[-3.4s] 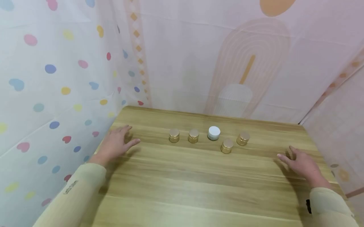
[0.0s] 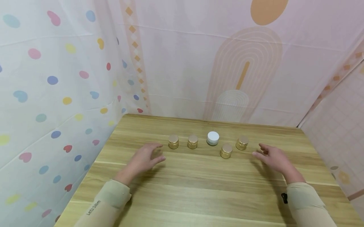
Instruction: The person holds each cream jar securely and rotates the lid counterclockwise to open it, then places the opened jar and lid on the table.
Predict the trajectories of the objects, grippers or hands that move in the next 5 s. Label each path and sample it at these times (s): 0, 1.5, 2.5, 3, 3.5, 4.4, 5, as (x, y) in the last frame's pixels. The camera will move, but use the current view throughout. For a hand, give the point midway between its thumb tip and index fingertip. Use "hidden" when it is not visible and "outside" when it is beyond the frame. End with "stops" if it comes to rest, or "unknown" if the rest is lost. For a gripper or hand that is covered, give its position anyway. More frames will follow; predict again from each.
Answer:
gold cream jar: (242, 145) (242, 145) (242, 146) (243, 146) (248, 147) (217, 156) (206, 162)
gold jar lid: (243, 141) (243, 141) (243, 141) (244, 141) (249, 142) (213, 154) (200, 159)
left hand: (156, 151) (168, 158) (174, 165) (173, 164) unknown
right hand: (247, 148) (236, 142) (232, 144) (232, 144) (237, 146) (206, 157) (192, 163)

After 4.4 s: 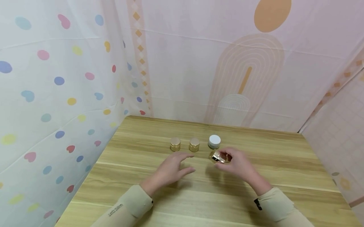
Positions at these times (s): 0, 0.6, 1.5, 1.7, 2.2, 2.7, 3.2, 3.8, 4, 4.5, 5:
gold cream jar: (219, 158) (207, 164) (206, 166) (205, 166) (208, 164) (209, 167) stops
gold jar lid: (214, 156) (202, 162) (200, 162) (200, 162) (201, 163) (201, 165) stops
left hand: (186, 161) (194, 160) (192, 162) (191, 161) (191, 161) (193, 163) (194, 165) stops
right hand: (207, 160) (193, 165) (191, 166) (191, 166) (195, 164) (194, 167) (194, 166) (194, 169) stops

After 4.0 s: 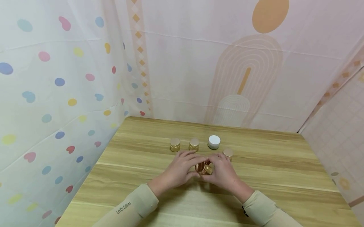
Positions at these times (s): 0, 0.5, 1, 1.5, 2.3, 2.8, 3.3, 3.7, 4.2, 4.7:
gold cream jar: (209, 168) (208, 169) (208, 168) (208, 169) (208, 169) (209, 169) (209, 168) (209, 164) (207, 157) (205, 152)
gold jar lid: (201, 167) (199, 167) (201, 167) (199, 168) (199, 169) (197, 167) (193, 165) (193, 161) (195, 157) (195, 153)
left hand: (195, 166) (195, 167) (196, 166) (195, 168) (193, 168) (192, 165) (188, 163) (185, 164) (187, 161) (187, 157)
right hand: (194, 168) (194, 170) (193, 170) (194, 171) (193, 172) (195, 171) (198, 169) (198, 165) (197, 158) (196, 155)

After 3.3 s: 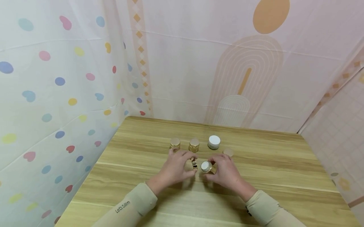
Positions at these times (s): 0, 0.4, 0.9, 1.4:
gold cream jar: (209, 168) (209, 164) (207, 157) (205, 152)
gold jar lid: (193, 165) (193, 161) (195, 157) (195, 153)
right hand: (198, 169) (199, 164) (197, 158) (196, 155)

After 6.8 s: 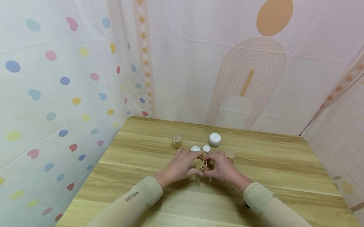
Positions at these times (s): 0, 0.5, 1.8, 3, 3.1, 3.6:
gold jar lid: (201, 164) (200, 164) (192, 163) (196, 160) stops
left hand: (194, 162) (193, 165) (188, 162) (188, 166) (188, 166) (183, 164)
right hand: (194, 169) (193, 169) (196, 166) (194, 164) (195, 164) (213, 149)

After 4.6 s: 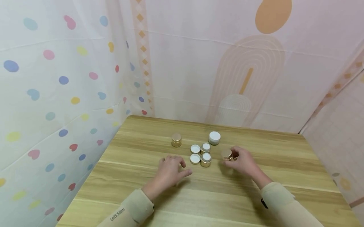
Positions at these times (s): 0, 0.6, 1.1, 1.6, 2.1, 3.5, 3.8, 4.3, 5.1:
gold cream jar: (229, 158) (211, 170) (209, 173) (208, 173) (209, 172) (208, 173) (208, 174) (207, 173) (206, 171)
gold jar lid: (227, 154) (205, 169) (202, 170) (200, 171) (201, 171) (200, 173) (200, 172) (199, 172) (195, 171)
left hand: (180, 169) (197, 167) (195, 170) (193, 169) stops
right hand: (216, 158) (194, 171) (191, 173) (190, 172) (193, 174) (194, 175) (194, 175) (193, 174) (196, 172)

